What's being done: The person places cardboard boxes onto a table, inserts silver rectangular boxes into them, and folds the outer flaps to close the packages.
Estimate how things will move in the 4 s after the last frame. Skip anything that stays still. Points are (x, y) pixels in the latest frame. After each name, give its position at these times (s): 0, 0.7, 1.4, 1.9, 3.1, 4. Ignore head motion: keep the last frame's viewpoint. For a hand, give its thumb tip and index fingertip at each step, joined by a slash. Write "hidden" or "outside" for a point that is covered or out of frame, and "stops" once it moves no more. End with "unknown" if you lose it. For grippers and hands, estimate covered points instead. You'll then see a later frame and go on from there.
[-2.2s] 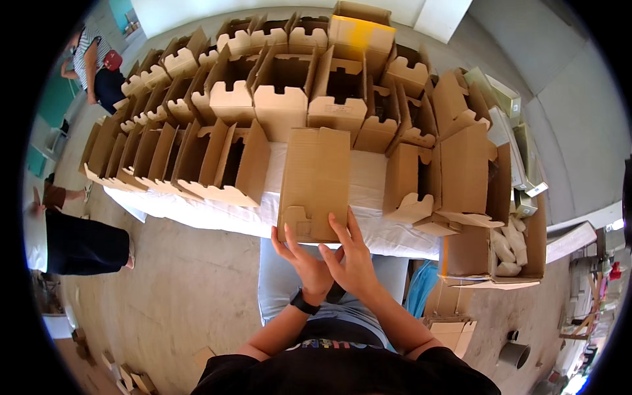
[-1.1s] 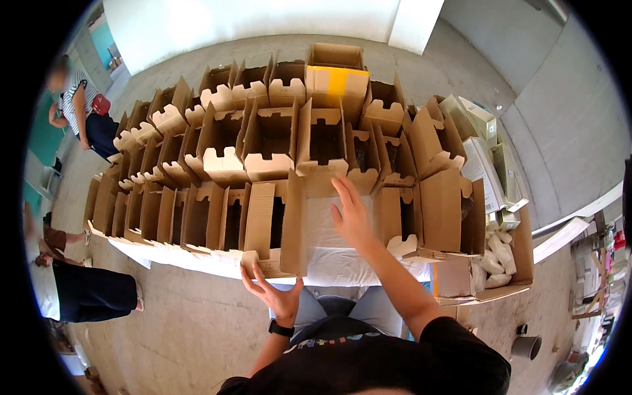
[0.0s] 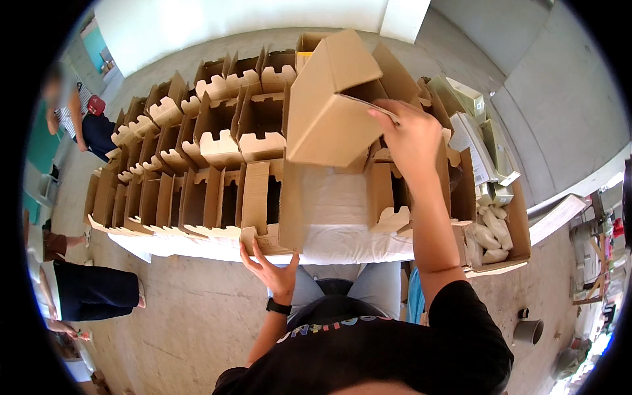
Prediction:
brown cardboard box with flaps: (341, 104) (368, 230) (342, 214) (338, 211) (337, 212) (334, 209)
left hand: (294, 252)/(253, 239) (292, 251)/(251, 237) (327, 286)/(322, 267) (323, 260)/(319, 237) (328, 255)/(300, 229) (326, 253)/(296, 224)
right hand: (372, 111)/(381, 104) (405, 229)/(396, 218) (339, 270)/(338, 262) (342, 274)/(350, 240) (351, 244)/(362, 218) (342, 181)/(349, 153)

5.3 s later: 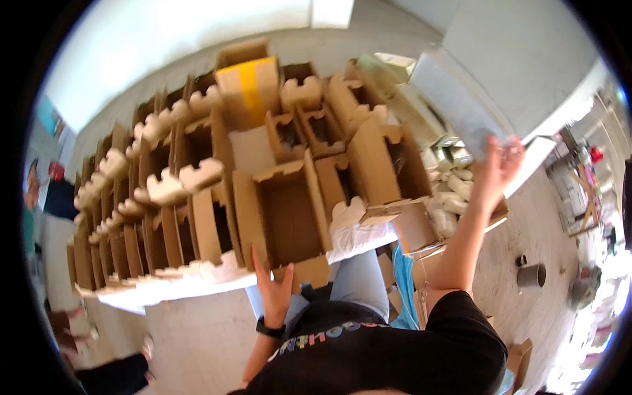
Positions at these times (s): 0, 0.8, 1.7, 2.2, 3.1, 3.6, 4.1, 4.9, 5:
brown cardboard box with flaps: (286, 217) (282, 217) (288, 219) (296, 218) (296, 210) (298, 209) (294, 211) (294, 184) (276, 142)
silver rectangular box: (460, 101) (276, 215) (281, 219) stops
left hand: (290, 266)/(256, 248) (294, 264)/(257, 243) (293, 264)/(257, 244) (298, 271)/(262, 247) (289, 262)/(265, 243) (286, 255)/(261, 238) (286, 257)/(262, 242) (282, 271)/(250, 241) (264, 232)/(230, 199)
right hand: (492, 137)/(509, 138) (286, 245)/(275, 219) (307, 206)/(304, 173) (310, 211)/(306, 183) unknown

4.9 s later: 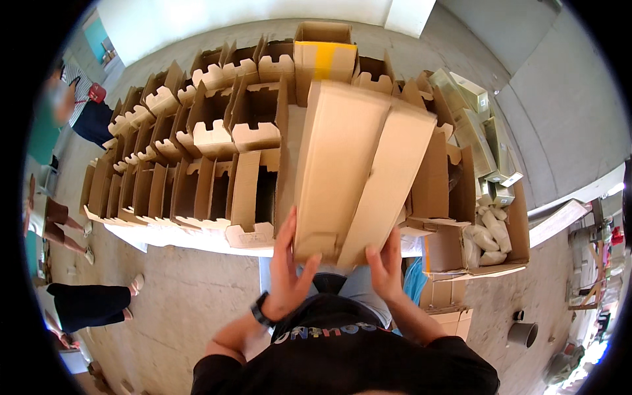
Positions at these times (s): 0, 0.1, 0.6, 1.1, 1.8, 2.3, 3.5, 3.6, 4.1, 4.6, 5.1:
brown cardboard box with flaps: (357, 173) (356, 127) (318, 91) (309, 114) stops
brown cardboard box with flaps: (259, 116) (259, 116) (259, 116) (259, 116) (261, 113) (243, 105) (326, 211) (325, 210) (327, 210) (329, 212) (316, 205)
left hand: (314, 253)/(294, 215) (311, 211)/(288, 168) (298, 113)/(286, 104) (293, 126)/(291, 114) (242, 148)/(247, 136) (228, 101)/(229, 96) (322, 277)/(321, 251) (325, 283)/(317, 259) (313, 262)/(294, 240) (307, 254)/(295, 232) (303, 254)/(294, 232)
right hand: (365, 246)/(384, 211) (366, 203)/(387, 169) (336, 105)/(341, 101) (324, 159)/(331, 142) (341, 248)/(335, 243) (342, 259)/(337, 256) (344, 261)/(358, 229) (342, 256)/(358, 229) (346, 255)/(355, 236) stops

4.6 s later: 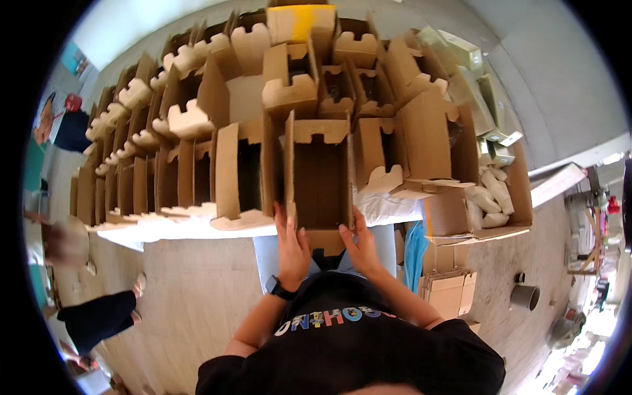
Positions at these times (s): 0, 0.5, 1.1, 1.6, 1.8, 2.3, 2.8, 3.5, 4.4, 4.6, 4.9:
silver rectangular box: (501, 111) (501, 111) (501, 111) (502, 117) (510, 119) (515, 118) (315, 194) (314, 182) stops
right hand: (341, 227)/(350, 204) (338, 224)/(345, 203) (430, 213)/(416, 190) (499, 124)/(513, 131) (515, 130)/(522, 142) (565, 198)/(557, 168) (318, 235)/(314, 197) (354, 220)/(351, 207) (350, 197)/(347, 170) (333, 170)/(334, 136) (333, 174)/(331, 141)

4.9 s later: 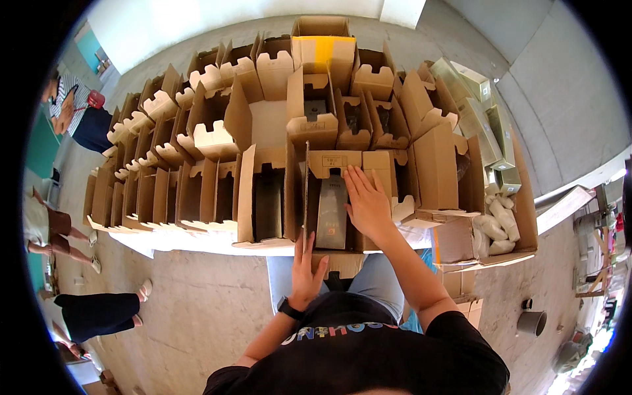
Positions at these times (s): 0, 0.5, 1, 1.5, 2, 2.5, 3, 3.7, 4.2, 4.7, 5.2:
brown cardboard box with flaps: (339, 202) (339, 207) (340, 207) (336, 208) (338, 204) (341, 202) (337, 203) (335, 202) (377, 200) (253, 60) (251, 75)
left hand: (326, 258)/(310, 234) (299, 252)/(301, 242) (310, 252)/(309, 235) (311, 255)/(307, 237) (304, 251)/(305, 236) (316, 249)/(315, 236) (318, 249)/(313, 231) (324, 250)/(312, 233) (346, 287)/(318, 242) (249, 120)/(219, 96) (242, 97)/(224, 83)
right hand: (349, 203)/(348, 171) (349, 202)/(348, 175) (346, 203)/(345, 177) (370, 287)/(371, 284) (349, 281)/(344, 264) (357, 278)/(354, 266) (352, 273)/(344, 258) (370, 234)/(374, 217) (380, 279)/(407, 243) (284, 101)/(305, 72) (272, 86)/(291, 71)

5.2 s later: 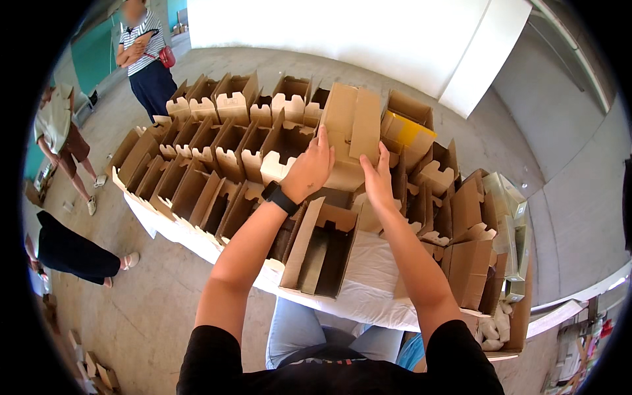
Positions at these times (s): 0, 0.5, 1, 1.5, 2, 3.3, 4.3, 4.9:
brown cardboard box with flaps: (348, 133) (345, 167) stops
brown cardboard box with flaps: (286, 150) (286, 150) (276, 139) (306, 102) (412, 241) (367, 281) (359, 285) (360, 286)
left hand: (333, 151)/(320, 128) (305, 171)/(297, 140) (264, 146)/(257, 138) (267, 98)/(253, 74) (347, 275)/(336, 229) (331, 305)/(334, 297) (330, 331)/(331, 292) (329, 330)/(331, 294)
right hand: (364, 155)/(379, 145) (373, 231)/(386, 207) (375, 314)/(376, 304) (379, 322)/(377, 313) (415, 326)/(425, 302) (404, 318)/(400, 309) (511, 270)/(517, 259) (501, 259)/(504, 261)

